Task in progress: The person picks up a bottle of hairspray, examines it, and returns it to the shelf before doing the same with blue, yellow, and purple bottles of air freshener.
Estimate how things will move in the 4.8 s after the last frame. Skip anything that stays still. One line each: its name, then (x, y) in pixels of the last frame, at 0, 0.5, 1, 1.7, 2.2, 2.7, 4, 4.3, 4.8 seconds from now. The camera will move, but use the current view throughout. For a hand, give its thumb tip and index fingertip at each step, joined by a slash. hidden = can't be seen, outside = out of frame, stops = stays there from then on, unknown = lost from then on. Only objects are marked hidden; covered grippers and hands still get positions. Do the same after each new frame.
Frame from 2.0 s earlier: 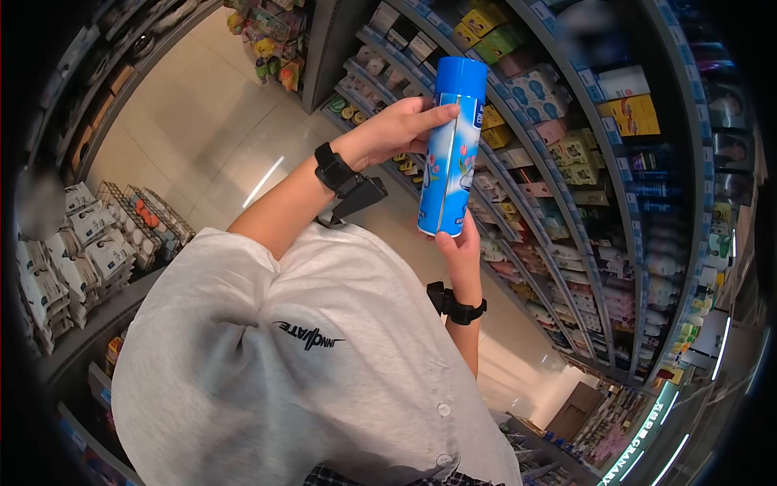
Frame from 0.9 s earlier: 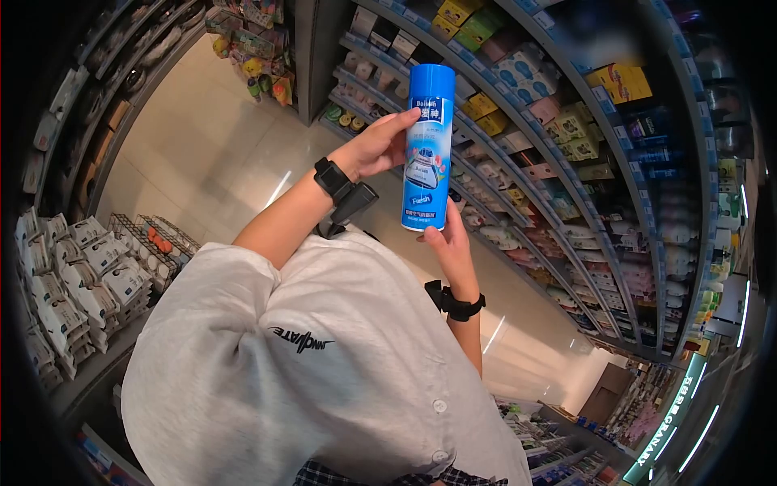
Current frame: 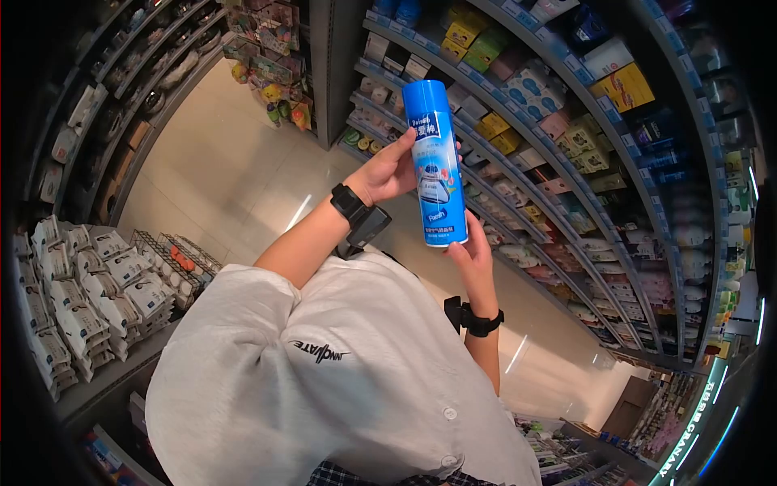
blue air freshener can: (436, 164) (461, 175) (483, 171) (546, 53) hidden hidden hidden hidden hidden
left hand: (411, 124)/(448, 132) (445, 162)/(469, 146) (462, 213)/(487, 169) (517, 114)/(536, 67) unknown
right hand: (449, 242)/(459, 208) (426, 245)/(440, 212) (453, 244)/(481, 206) (523, 154)/(545, 117) unknown

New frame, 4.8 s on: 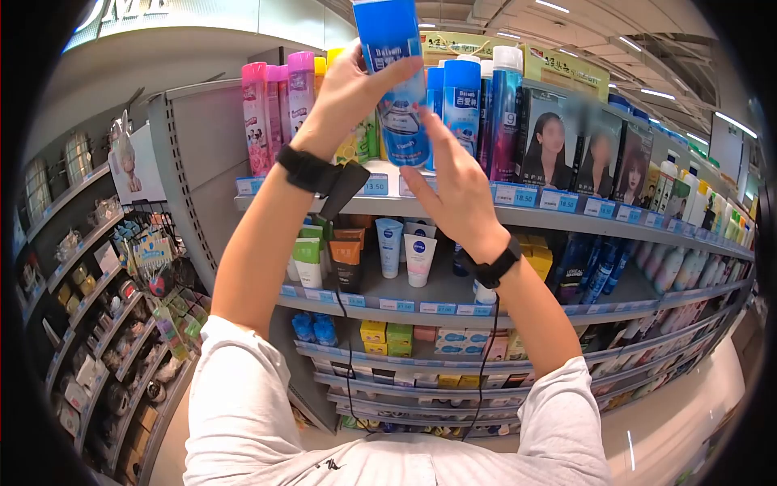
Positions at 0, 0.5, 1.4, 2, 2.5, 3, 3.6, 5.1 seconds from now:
blue air freshener can: (398, 87) (396, 361) outside outside (551, 483) outside outside outside
left hand: (419, 68)/(403, 56) (390, 347)/(396, 328) outside (506, 482)/(502, 471) (545, 470)/(544, 462) outside/(492, 475) outside/(390, 476) outside
right hand: (404, 170)/(423, 114) (399, 408)/(400, 361) outside outside outside outside outside outside

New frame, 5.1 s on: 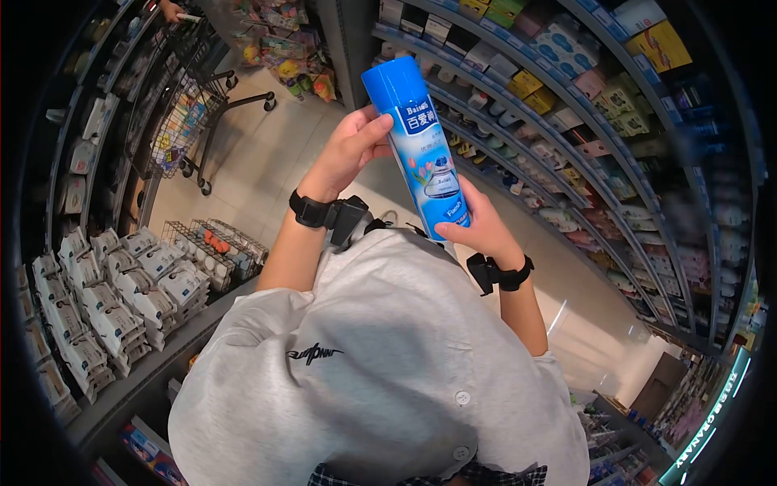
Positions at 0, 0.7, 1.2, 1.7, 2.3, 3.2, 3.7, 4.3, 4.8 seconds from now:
blue air freshener can: (421, 151) (435, 152) (425, 162) (400, 151) (352, 153) (372, 170) (401, 151) (446, 179) (505, 132)
left hand: (388, 114)/(407, 111) (409, 90)/(429, 106) (391, 132)/(440, 98) (351, 95)/(398, 91) (310, 118)/(339, 112) (326, 107)/(385, 104) (387, 141)/(401, 127) (444, 178)/(446, 157) (425, 185)/(440, 124)
right hand: (438, 226)/(436, 175) (476, 200)/(427, 195) (467, 232)/(432, 190) (443, 219)/(407, 193) (379, 220)/(377, 176) (390, 250)/(370, 212) (389, 227)/(387, 189) (480, 156)/(474, 130) (558, 133)/(559, 107)

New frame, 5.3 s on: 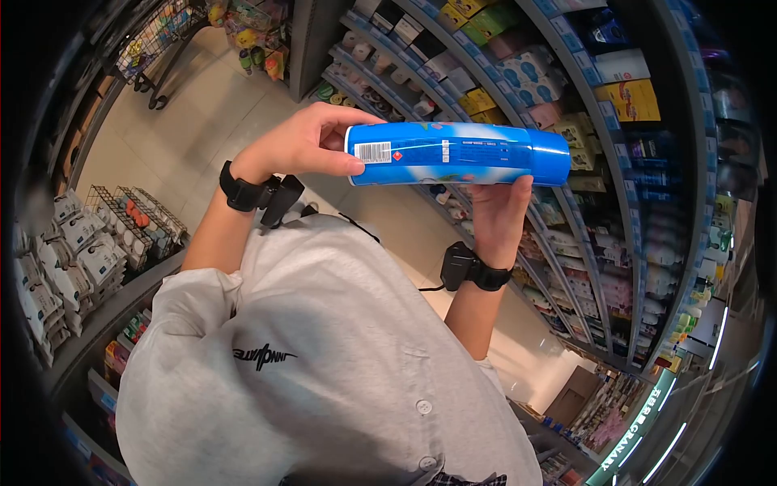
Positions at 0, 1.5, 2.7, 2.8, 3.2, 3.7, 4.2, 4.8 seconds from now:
blue air freshener can: (456, 154) (409, 173) (338, 115) (334, 112) (338, 104) (336, 110) (338, 128) (355, 137)
left hand: (359, 174)/(386, 132) (426, 155)/(419, 131) (305, 69)/(332, 81) (300, 64)/(330, 76) (296, 58)/(333, 68) (295, 66)/(327, 78) (299, 76)/(339, 79) (335, 86)/(354, 103)
right hand: (530, 181)/(511, 142) (432, 153)/(441, 146) (352, 198)/(367, 153) (362, 188)/(371, 148) (398, 164)/(366, 157) (386, 165)/(365, 153) (384, 191)/(364, 165) (390, 191)/(382, 176)

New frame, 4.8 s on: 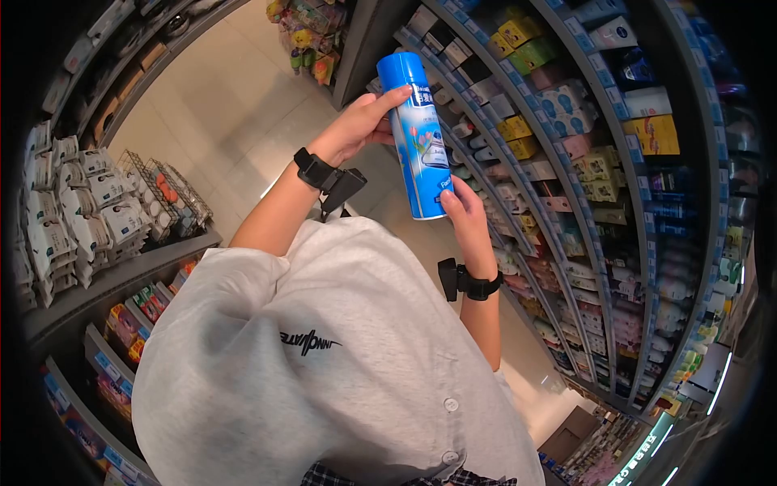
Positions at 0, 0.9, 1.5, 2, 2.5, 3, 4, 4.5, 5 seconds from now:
blue air freshener can: (416, 137) (419, 130) (444, 157) (465, 184) (458, 134) (454, 112) (413, 96) (428, 102) (588, 22)
left hand: (407, 88)/(417, 108) (403, 83)/(415, 103) (434, 165)/(451, 126) (456, 214)/(487, 157) (478, 77)/(471, 98) (442, 50)/(452, 79) (409, 45)/(408, 62) (449, 81)/(426, 52) (624, 29)/outside
right hand: (444, 190)/(434, 178) (433, 199)/(451, 165) (415, 218)/(434, 180) (416, 223)/(432, 186) (437, 238)/(464, 167) (476, 191)/(496, 141) (425, 184)/(436, 141) (399, 179)/(415, 130) (530, 91)/(558, 42)

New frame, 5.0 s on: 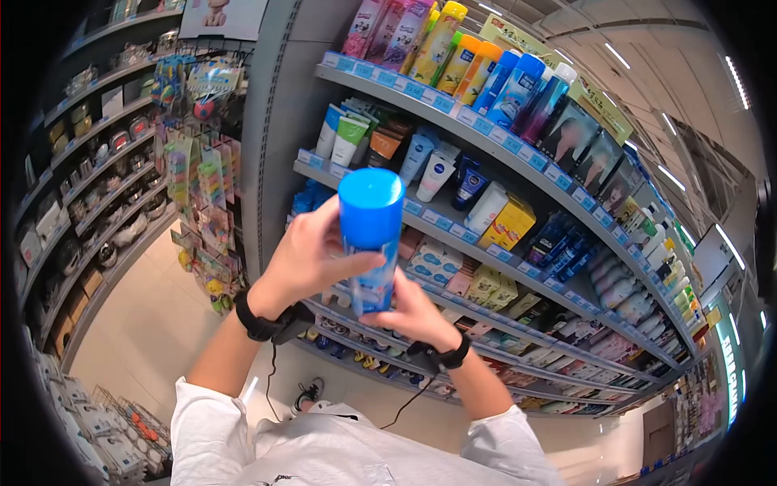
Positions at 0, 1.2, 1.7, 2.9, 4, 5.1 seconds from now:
blue air freshener can: (371, 249) (481, 79) (477, 77) (476, 86) (476, 86) hidden
yellow air freshener can: (438, 44) (438, 44) (438, 44) (449, 47) (342, 266) (436, 380)
left hand: (379, 260)/(370, 210) (511, 66)/(495, 65) (504, 67)/(491, 65) (480, 30)/(463, 11) (308, 205)/(327, 204) (441, 356)/(437, 345)
right hand: (364, 320)/(370, 264) (471, 111)/(480, 95) (470, 114)/(477, 105) (430, 87)/(437, 79) (360, 333)/(363, 301) (449, 438)/(435, 414)

